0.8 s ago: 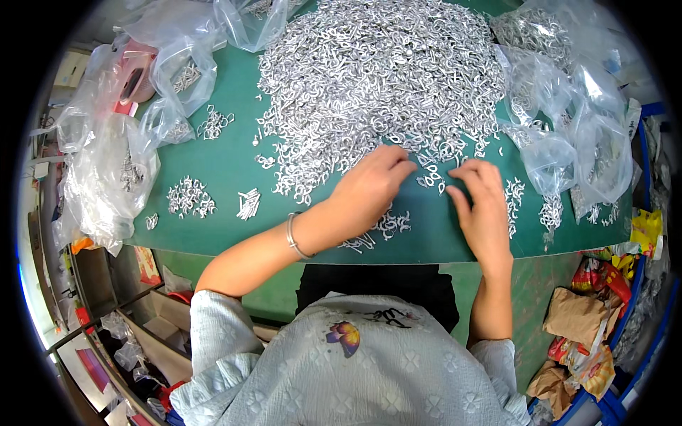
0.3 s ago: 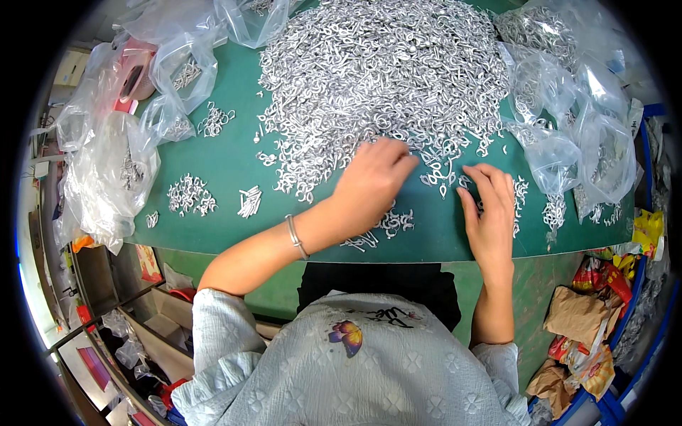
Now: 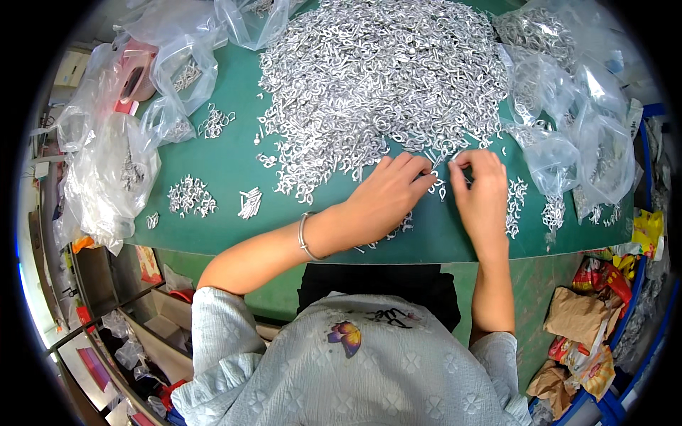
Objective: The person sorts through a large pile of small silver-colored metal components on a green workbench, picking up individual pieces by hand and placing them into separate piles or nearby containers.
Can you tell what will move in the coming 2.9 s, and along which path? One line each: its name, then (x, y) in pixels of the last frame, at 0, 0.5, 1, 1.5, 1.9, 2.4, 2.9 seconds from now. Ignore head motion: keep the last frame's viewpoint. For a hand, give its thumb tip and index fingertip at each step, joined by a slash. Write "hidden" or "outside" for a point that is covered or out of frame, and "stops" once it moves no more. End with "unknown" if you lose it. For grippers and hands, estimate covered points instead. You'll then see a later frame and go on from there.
small silver metal piece: (454, 159) (555, 207) (610, 213) hidden hidden hidden hidden
leaf-shaped silver metal link: (461, 183) (459, 182) (459, 182) (459, 182) (446, 184) hidden hidden
left hand: (406, 195)/(432, 180) (400, 184)/(430, 169) (400, 168)/(412, 160) (418, 194)/(434, 180) (417, 200)/(430, 181) (377, 159)/(397, 138) (394, 169)/(413, 150)
right hand: (453, 164)/(461, 162) (553, 214)/(558, 207) (610, 217)/(611, 213) (473, 184)/(475, 174) (449, 190)/(450, 181) (456, 170)/(459, 150) (443, 172)/(445, 154)

